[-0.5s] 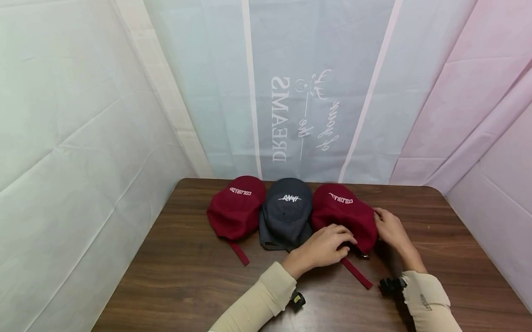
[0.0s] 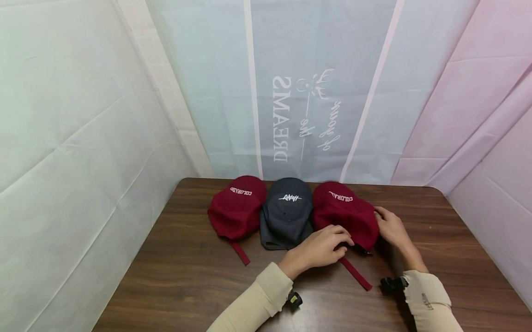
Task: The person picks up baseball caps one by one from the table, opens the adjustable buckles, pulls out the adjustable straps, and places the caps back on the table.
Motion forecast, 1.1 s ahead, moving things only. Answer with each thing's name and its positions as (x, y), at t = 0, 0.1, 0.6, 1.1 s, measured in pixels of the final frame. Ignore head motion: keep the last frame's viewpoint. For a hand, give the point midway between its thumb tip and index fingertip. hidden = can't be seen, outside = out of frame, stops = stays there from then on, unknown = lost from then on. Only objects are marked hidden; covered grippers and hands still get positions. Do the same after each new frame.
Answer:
left hand: (355, 249) (353, 250) (343, 244) (323, 231)

